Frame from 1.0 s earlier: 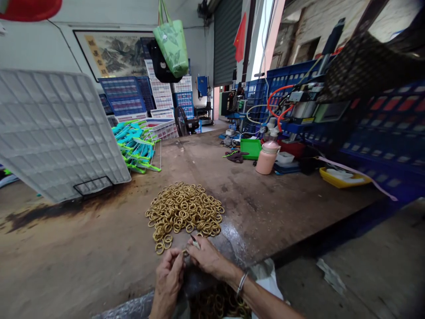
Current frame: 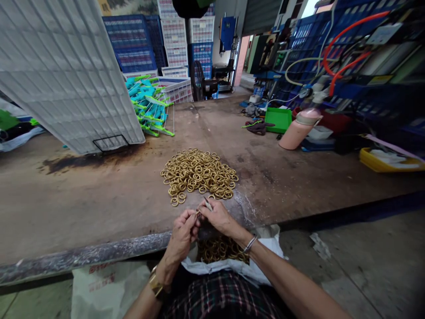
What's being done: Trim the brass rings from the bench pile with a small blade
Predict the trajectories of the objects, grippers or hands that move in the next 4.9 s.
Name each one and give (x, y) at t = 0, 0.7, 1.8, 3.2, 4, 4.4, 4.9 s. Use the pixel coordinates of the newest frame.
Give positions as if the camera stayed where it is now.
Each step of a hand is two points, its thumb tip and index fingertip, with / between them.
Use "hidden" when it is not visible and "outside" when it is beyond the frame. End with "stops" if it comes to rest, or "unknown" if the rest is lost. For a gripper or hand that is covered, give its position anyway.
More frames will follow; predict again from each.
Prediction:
small trimming blade: (208, 204) (202, 215) (210, 199) (210, 211) (203, 211) (200, 193) (211, 196)
left hand: (197, 213)/(198, 219) (195, 212)/(195, 217) (190, 215)/(191, 215) (197, 214)/(196, 220) (200, 220)/(199, 229) (192, 217)/(194, 223) (189, 212)/(188, 213)
right hand: (200, 208)/(200, 213) (206, 218)/(200, 216) (214, 202)/(211, 198) (204, 211)/(202, 215) (208, 216)/(204, 214) (206, 196)/(204, 192) (201, 196)/(202, 200)

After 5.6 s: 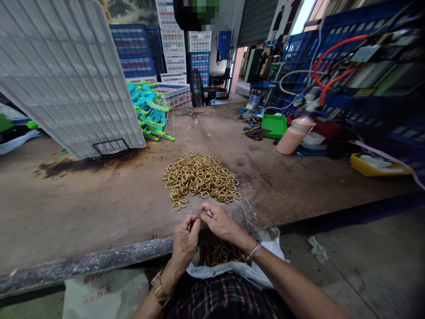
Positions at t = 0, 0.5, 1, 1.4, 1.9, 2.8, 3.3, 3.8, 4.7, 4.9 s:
small trimming blade: (208, 213) (209, 209) (208, 214) (206, 221) (205, 222) (240, 195) (231, 204) (220, 216) (215, 221) (212, 224)
brass ring: (238, 196) (238, 196) (238, 196) (238, 196) (238, 196) hidden hidden (208, 217) stops
left hand: (202, 220)/(202, 223) (201, 218)/(201, 223) (200, 218)/(200, 225) (200, 218)/(200, 224) (201, 219)/(200, 226) (210, 227)/(207, 227) (212, 222)/(210, 221) (206, 220)/(208, 222) stops
right hand: (200, 212)/(202, 216) (201, 211)/(202, 220) (199, 214)/(198, 220) (208, 222)/(204, 222) (211, 224)/(206, 220) (238, 198)/(238, 193) unknown

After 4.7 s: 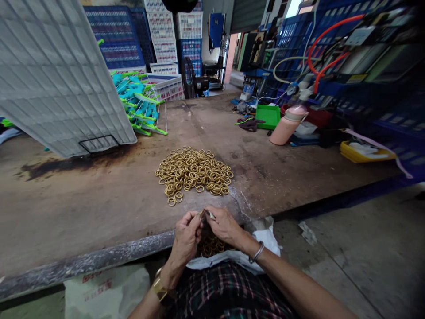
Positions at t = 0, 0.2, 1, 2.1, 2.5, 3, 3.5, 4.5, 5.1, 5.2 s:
small trimming blade: (210, 214) (207, 218) (196, 195) (218, 207) (215, 213) (219, 208) (208, 219) (228, 185) (221, 202) (216, 209)
brass ring: hidden hidden hidden (201, 216) (206, 218) (208, 214) (205, 215) (201, 225) hidden hidden
brass ring: hidden hidden hidden hidden hidden hidden hidden hidden (215, 202) (208, 210)
left hand: (202, 214)/(200, 219) (201, 214)/(201, 220) (206, 236)/(209, 242) (199, 221)/(199, 219) (208, 221)/(209, 223) (207, 217)/(207, 222) (205, 215)/(205, 222) (201, 219)/(203, 222) (204, 211)/(202, 206) (205, 212)/(204, 208)
right hand: (208, 215)/(206, 220) (209, 220)/(204, 220) (201, 198)/(200, 192) (204, 211)/(207, 215) (207, 212)/(210, 218) (212, 208)/(211, 217) (212, 222)/(206, 218) (225, 186)/(228, 184) (218, 203)/(216, 207) (212, 210)/(213, 216)

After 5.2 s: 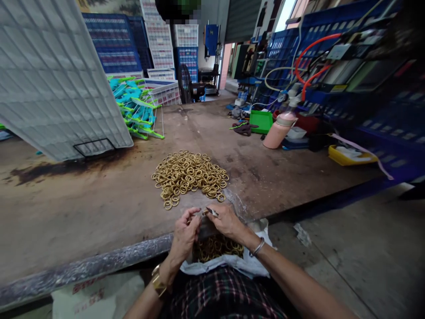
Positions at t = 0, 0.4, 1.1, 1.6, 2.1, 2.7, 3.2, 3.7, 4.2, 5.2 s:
small trimming blade: (212, 212) (211, 210) (208, 210) (202, 220) (202, 222) (223, 197) (219, 207) (208, 219) (208, 219) (209, 212)
brass ring: (205, 213) (200, 219) (198, 217) (197, 217) (197, 218) hidden hidden hidden hidden hidden
brass ring: hidden hidden hidden hidden hidden hidden (212, 208) (198, 221) (198, 225) (200, 220)
left hand: (201, 215)/(200, 211) (198, 216)/(200, 220) (198, 217)/(199, 222) (196, 216)/(197, 223) (198, 219)/(196, 228) (198, 220)/(200, 228) (197, 217)/(197, 219) (196, 222)/(195, 225) (197, 228)/(199, 230) (199, 221)/(199, 228)
right hand: (208, 213)/(209, 219) (203, 212)/(205, 224) (200, 211)/(200, 218) (206, 224)/(200, 225) (207, 226)/(199, 223) (222, 198)/(222, 194) (212, 205)/(210, 210) (199, 218)/(202, 229) (200, 220)/(204, 234) (201, 217)/(202, 228)

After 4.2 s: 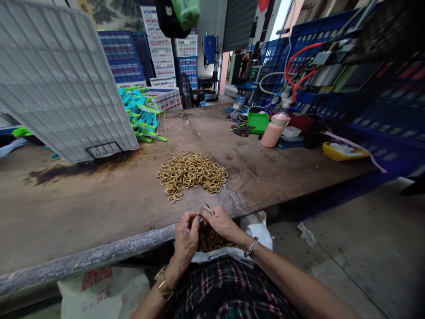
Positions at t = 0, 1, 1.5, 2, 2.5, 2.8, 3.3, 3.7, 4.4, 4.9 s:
small trimming blade: (209, 208) (210, 204) (208, 212) (203, 215) (214, 188) (219, 187) (221, 193) (217, 196) (220, 196) (214, 208)
handful of brass rings: hidden hidden hidden hidden (194, 227) (193, 225) (198, 216) hidden hidden hidden
left hand: (199, 217)/(200, 219) (200, 210)/(201, 217) (200, 209)/(199, 216) (200, 211)/(200, 219) (196, 209)/(199, 218) (196, 211)/(198, 211) (202, 200)/(201, 201) (207, 200)/(206, 206) (213, 198)/(213, 205) (215, 199)/(214, 209)
right hand: (201, 209)/(205, 222) (203, 208)/(204, 218) (206, 212)/(203, 217) (209, 215)/(204, 213) (218, 191)/(213, 187) (217, 187)/(214, 187) (210, 195)/(211, 199) (210, 197)/(213, 203) (214, 196)/(211, 200) (218, 211)/(211, 209)

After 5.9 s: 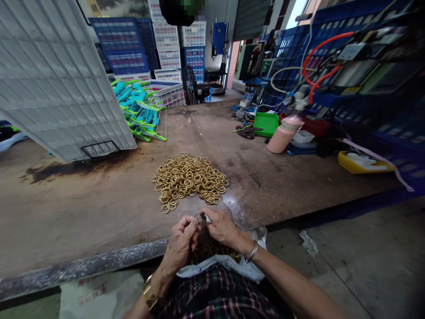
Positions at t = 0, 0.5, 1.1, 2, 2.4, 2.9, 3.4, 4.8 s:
small trimming blade: (207, 218) (201, 225) (211, 208) (220, 200) (210, 209) (205, 211) (204, 210) (185, 211)
brass ring: (198, 217) (196, 221) (201, 232) hidden hidden hidden hidden hidden
brass ring: hidden hidden hidden hidden (196, 211) (195, 217) (194, 217) (188, 226)
left hand: (197, 220)/(198, 228) (196, 223)/(195, 231) (199, 233)/(199, 242) (190, 217)/(190, 220) (195, 213)/(195, 215) (194, 217)/(196, 221) (192, 217)/(193, 224) (185, 227)/(185, 237)
right hand: (208, 221)/(200, 218) (207, 229)/(198, 226) (217, 213)/(211, 206) (213, 198)/(210, 198) (200, 210)/(199, 216) (197, 212)/(198, 221) (196, 213)/(199, 223) (190, 215)/(186, 211)

